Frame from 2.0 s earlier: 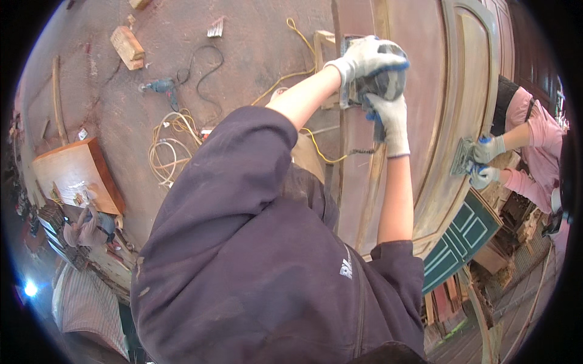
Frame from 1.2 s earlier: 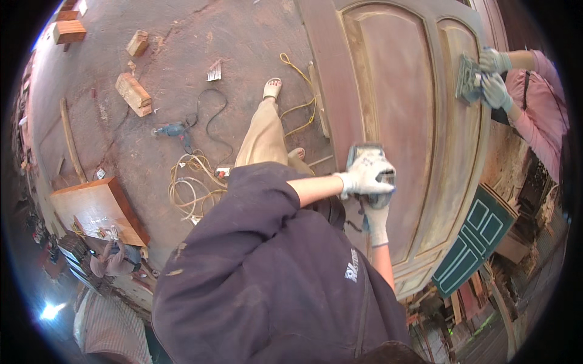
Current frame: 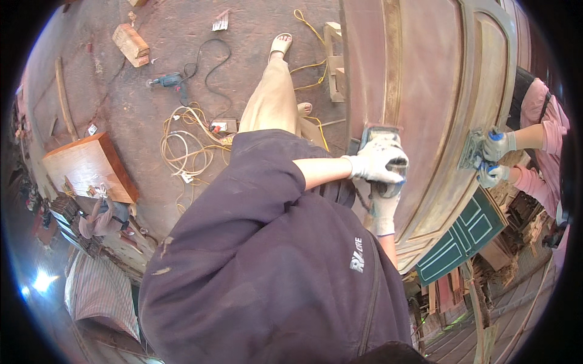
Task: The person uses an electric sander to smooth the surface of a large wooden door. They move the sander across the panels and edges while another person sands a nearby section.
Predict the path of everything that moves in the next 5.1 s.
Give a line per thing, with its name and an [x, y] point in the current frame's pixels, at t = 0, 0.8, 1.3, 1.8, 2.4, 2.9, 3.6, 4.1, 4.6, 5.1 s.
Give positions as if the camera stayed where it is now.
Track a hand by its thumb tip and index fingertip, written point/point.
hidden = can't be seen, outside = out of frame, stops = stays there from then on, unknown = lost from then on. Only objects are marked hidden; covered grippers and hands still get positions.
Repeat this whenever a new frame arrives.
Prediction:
grey and blue electric sander: [384, 164] outside [412, 100] [395, 125] outside outside [373, 23] outside [394, 109] [405, 1]
left hand: [397, 183]/[404, 164] outside [432, 100]/[433, 89] [424, 134]/[419, 124] unknown
right hand: [374, 178]/[391, 166] outside [400, 124]/[415, 111] [383, 145]/[396, 138] outside outside [357, 48]/[383, 40] outside [376, 125]/[388, 119] [400, 19]/[409, 16]

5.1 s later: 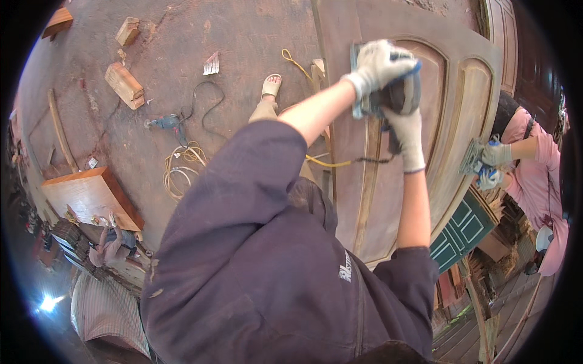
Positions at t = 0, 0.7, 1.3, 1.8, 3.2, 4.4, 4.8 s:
grey and blue electric sander: [389, 86] [363, 181] [362, 117] [357, 133] [384, 20] [379, 14] [360, 12]
left hand: [416, 66]/[409, 60] [380, 186]/[382, 180] [374, 100]/[376, 97] [384, 122]/[384, 114] [412, 24]/[417, 28] [400, 28]/[400, 40] [376, 13]/[385, 31]
right hand: [382, 106]/[391, 97] [341, 192]/[362, 184] [349, 132]/[377, 122] [344, 143]/[373, 123] [361, 15]/[393, 41] outside/[368, 28] outside/[348, 31]

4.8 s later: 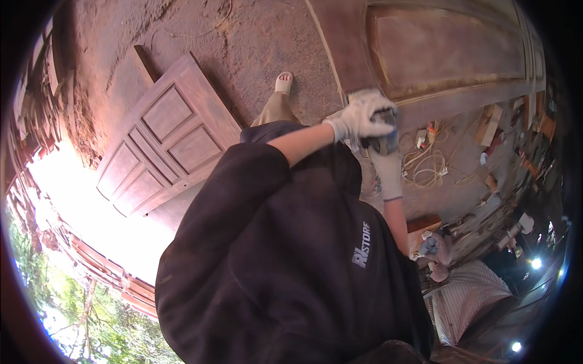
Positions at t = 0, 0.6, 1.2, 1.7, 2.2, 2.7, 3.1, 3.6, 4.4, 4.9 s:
grey and blue electric sander: [377, 126] [377, 143] [386, 129] [383, 94] [366, 50] [376, 79] outside [384, 93] [383, 60] outside
left hand: [389, 131]/[392, 112] [387, 152]/[392, 134] [405, 134]/[405, 118] [404, 88]/[401, 75] [387, 25]/[382, 18] [394, 77]/[392, 57] outside [406, 90]/[400, 76] [406, 50]/[400, 40] outside
right hand: [368, 141]/[386, 123] [368, 160]/[388, 142] [380, 151]/[393, 140] [377, 114]/[387, 109] [361, 64]/[375, 53] [367, 100]/[379, 88] [338, 8]/[347, 8] [379, 116]/[388, 106] [374, 78]/[382, 72] [365, 9]/outside

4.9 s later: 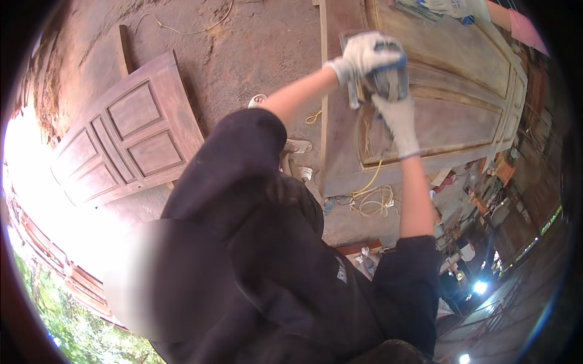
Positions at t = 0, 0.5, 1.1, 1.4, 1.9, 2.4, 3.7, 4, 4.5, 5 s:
grey and blue electric sander: [381, 76] [384, 95] [347, 174] [377, 109] [354, 171] [394, 103] [357, 132] [348, 174] [334, 22] [357, 127]
left hand: [400, 60]/[395, 47] [407, 83]/[404, 72] [362, 183]/[367, 167] [403, 99]/[399, 88] [365, 180]/[372, 167] [421, 91]/[414, 85] [368, 118]/[377, 116] [360, 180]/[365, 169] outside/[341, 5] [361, 108]/[368, 102]
right hand: [375, 90]/[384, 81] [371, 113]/[380, 109] [332, 189]/[353, 176] [362, 127]/[368, 126] [339, 188]/[356, 177] [381, 115]/[382, 118] [348, 149]/[366, 129] [331, 187]/[356, 173] [336, 44]/[356, 40] [345, 147]/[370, 141]

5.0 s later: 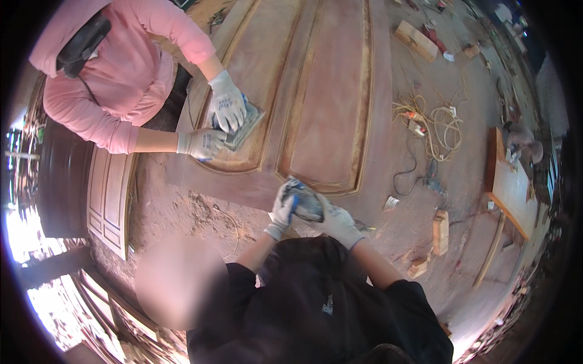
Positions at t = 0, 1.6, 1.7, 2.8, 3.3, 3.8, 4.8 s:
grey and blue electric sander: [305, 203] [279, 193] [270, 191] [266, 175] [229, 166] [275, 160] [222, 176]
left hand: [293, 196]/[293, 184] [280, 189]/[271, 179] [266, 188]/[251, 176] [254, 161]/[256, 152] [212, 157]/[213, 150] [256, 156]/[256, 145] [207, 168]/[205, 158]
right hand: [312, 222]/[321, 194] [297, 211]/[296, 184] [286, 207]/[282, 180] [276, 186]/[276, 169] [241, 174]/[243, 160] [294, 169]/[293, 146] [236, 188]/[234, 175]

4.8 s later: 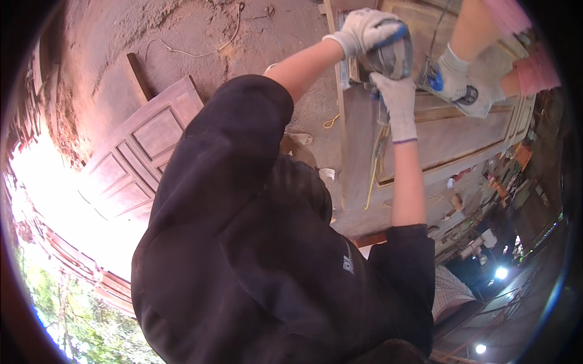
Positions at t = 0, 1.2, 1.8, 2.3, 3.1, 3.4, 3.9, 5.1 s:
grey and blue electric sander: [381, 55] [375, 165] [395, 208] [384, 213] [419, 194] [452, 181] [413, 200] [485, 167]
left hand: [397, 40]/[398, 25] [385, 156]/[395, 150] [395, 216]/[406, 209] [375, 224]/[394, 210] [415, 203]/[428, 191] [453, 191]/[460, 179] [418, 207]/[422, 196] [495, 163]/[492, 159]
right hand: [370, 79]/[380, 66] [357, 175]/[381, 168] [392, 208]/[396, 203] [382, 216]/[388, 211] [420, 189]/[422, 187] [455, 174]/[453, 172] [415, 190]/[414, 185] [486, 170]/[490, 159]

